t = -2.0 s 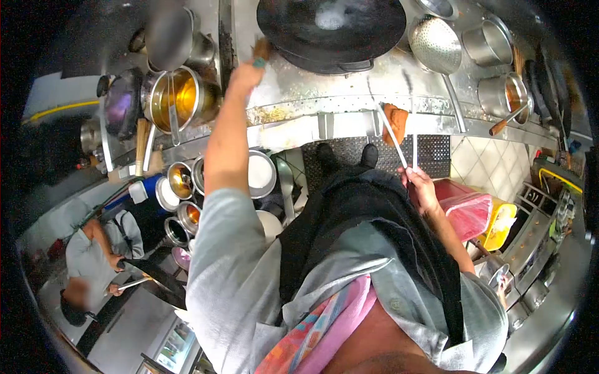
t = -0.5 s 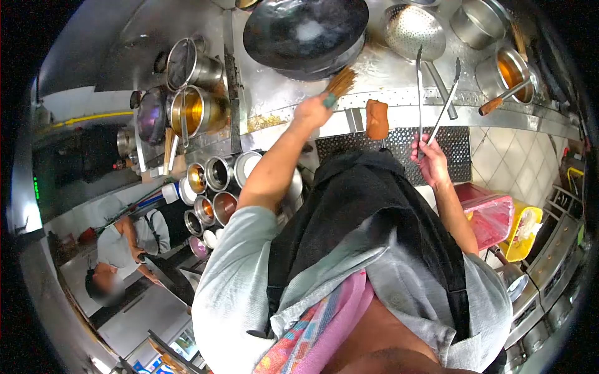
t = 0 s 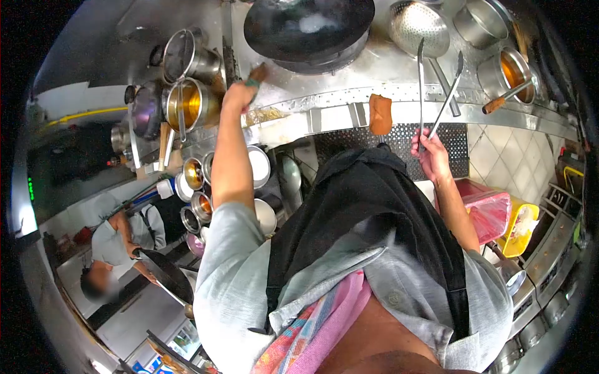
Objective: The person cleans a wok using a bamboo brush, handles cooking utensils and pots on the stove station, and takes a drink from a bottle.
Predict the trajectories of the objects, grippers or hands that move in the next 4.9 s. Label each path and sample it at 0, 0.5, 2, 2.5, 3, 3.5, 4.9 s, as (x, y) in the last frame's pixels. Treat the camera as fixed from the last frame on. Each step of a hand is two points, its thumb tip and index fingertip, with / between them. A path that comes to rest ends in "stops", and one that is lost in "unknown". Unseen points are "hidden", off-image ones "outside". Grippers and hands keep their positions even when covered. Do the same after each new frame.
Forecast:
bamboo wok brush with green handle: (256, 79) (277, 89) (270, 108) (248, 111) (239, 116) (224, 105) (232, 88)
metal tongs: (434, 92) (431, 93) (428, 100) (338, 115) (298, 118) (286, 116) (286, 111)
left hand: (260, 92)/(254, 92) (281, 105)/(275, 101) (254, 110)/(260, 105) (225, 123)/(236, 114) (223, 125)/(226, 122) (214, 115)/(214, 111) (237, 113)/(226, 108)
right hand: (424, 136)/(420, 132) (418, 136)/(414, 132) (417, 142)/(413, 138) (363, 150)/(360, 146) (319, 146)/(319, 145) (291, 135)/(290, 140) (503, 101)/(501, 104)

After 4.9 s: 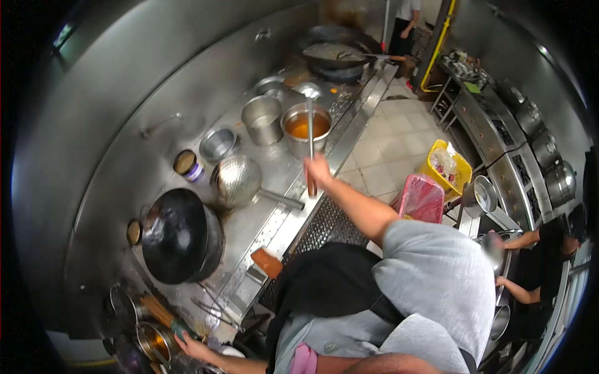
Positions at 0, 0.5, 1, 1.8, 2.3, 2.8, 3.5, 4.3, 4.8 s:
bamboo wok brush with green handle: (167, 318) (164, 337) (180, 357) (193, 363) (189, 358) (183, 338) (193, 327) (203, 317) (204, 318)
steel ladle with wooden handle: (311, 133) (218, 256) (204, 323) (213, 329) (222, 321) (418, 230) (424, 199) (230, 145) (219, 147)
left hand: (181, 332)/(174, 332) (182, 358)/(172, 357) outside/(185, 373) outside outside/(200, 372) (201, 349)/(197, 347) (208, 335)/(203, 338) (218, 329)/(205, 333) (234, 345)/(227, 347)
right hand: (305, 161)/(306, 165) (265, 278)/(266, 275) (232, 316)/(230, 312) (235, 327)/(237, 325) (248, 325)/(249, 327) (412, 266)/(410, 263) (415, 221)/(420, 216) (253, 164)/(254, 161) (225, 150)/(228, 150)

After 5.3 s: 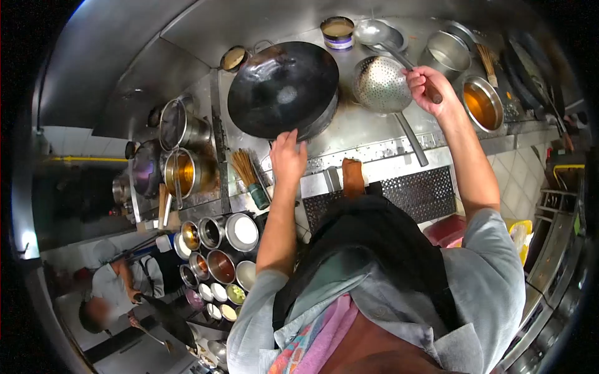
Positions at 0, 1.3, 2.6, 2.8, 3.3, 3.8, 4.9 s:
bamboo wok brush with green handle: (251, 180) (251, 180) (251, 180) (248, 180) (248, 177) (221, 197) (222, 193)
steel ladle with wooden handle: (398, 57) (410, 49) (291, 171) (272, 187) (208, 168) (196, 151) (238, 144)
left hand: (299, 143)/(294, 133) (289, 233)/(289, 229) (266, 204)/(266, 199) (258, 203)/(250, 196) (259, 198)/(243, 193) (225, 217)/(224, 210) (211, 205)/(217, 193)
right hand: (413, 69)/(408, 71) (406, 68)/(406, 70) (364, 152)/(355, 154) (339, 167)/(338, 168) (272, 134)/(267, 138) (242, 129)/(245, 125) (303, 141)/(303, 124)

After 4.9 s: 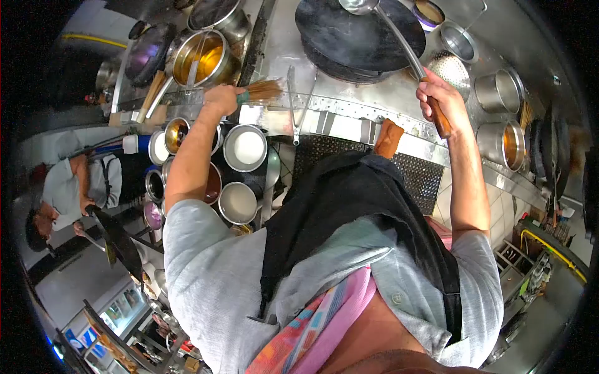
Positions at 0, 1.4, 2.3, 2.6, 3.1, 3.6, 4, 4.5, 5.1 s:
bamboo wok brush with green handle: (253, 93) (272, 87) stops
steel ladle with wooden handle: (402, 44) (511, 57) (519, 77) (513, 94) (517, 158) (511, 170) (511, 170) hidden hidden
left hand: (233, 102)/(244, 91) (295, 115)/(287, 102) (429, 143)/(436, 142) (408, 122)/(416, 121) (456, 123)/(460, 127) (479, 212)/(479, 215) (480, 335)/(482, 335) outside unknown
right hand: (423, 85)/(417, 69) (502, 79)/(510, 71) (503, 102)/(503, 95) (491, 118)/(496, 116) (493, 163)/(497, 165) (421, 248)/(427, 250) (393, 309)/(393, 307) unknown

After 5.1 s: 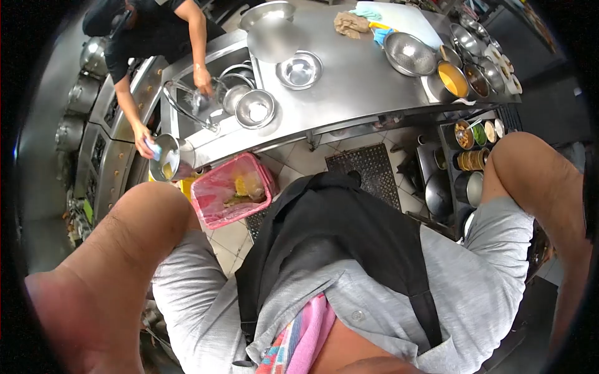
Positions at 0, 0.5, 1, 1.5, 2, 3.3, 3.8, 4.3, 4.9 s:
teal plastic bottle: hidden hidden hidden hidden hidden (391, 149) (368, 125) (310, 130) (338, 128)
teal bottle cap: hidden hidden hidden hidden hidden (397, 141) (386, 109) (321, 107) (409, 88)

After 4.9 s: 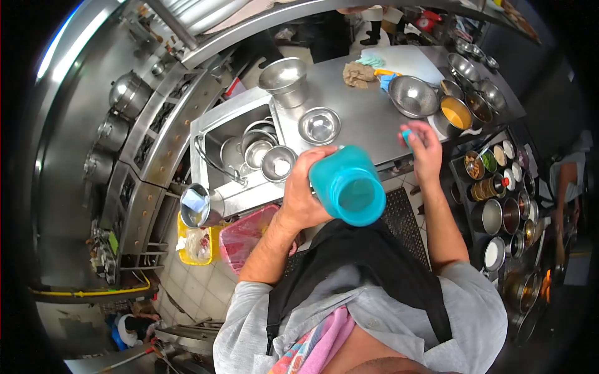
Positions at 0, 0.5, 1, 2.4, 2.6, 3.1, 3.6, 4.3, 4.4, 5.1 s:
teal plastic bottle: (344, 183) (351, 184) (410, 154) (394, 150) (354, 170) (323, 202) (330, 207) (379, 191) (389, 176) hidden
teal bottle cap: (406, 137) hidden hidden hidden hidden (336, 191) (347, 196) (382, 183) (389, 169) hidden
left hand: (348, 196)/(324, 149) (314, 138)/(272, 114) (342, 89)/(249, 52) (377, 120)/(297, 58) (355, 181)/(313, 130) (335, 217)/(316, 190) (331, 221)/(321, 196) (322, 237)/(323, 230) (307, 250)/(307, 246) (313, 250)/(309, 249)
right hand: (411, 137)/(411, 126) (402, 225)/(406, 223) (411, 219)/(414, 219) (408, 209)/(410, 208) (405, 186)/(403, 178) (335, 200)/(329, 176) (345, 206)/(341, 191) (377, 188)/(385, 181) (385, 173)/(394, 167) (379, 155)/(380, 153)

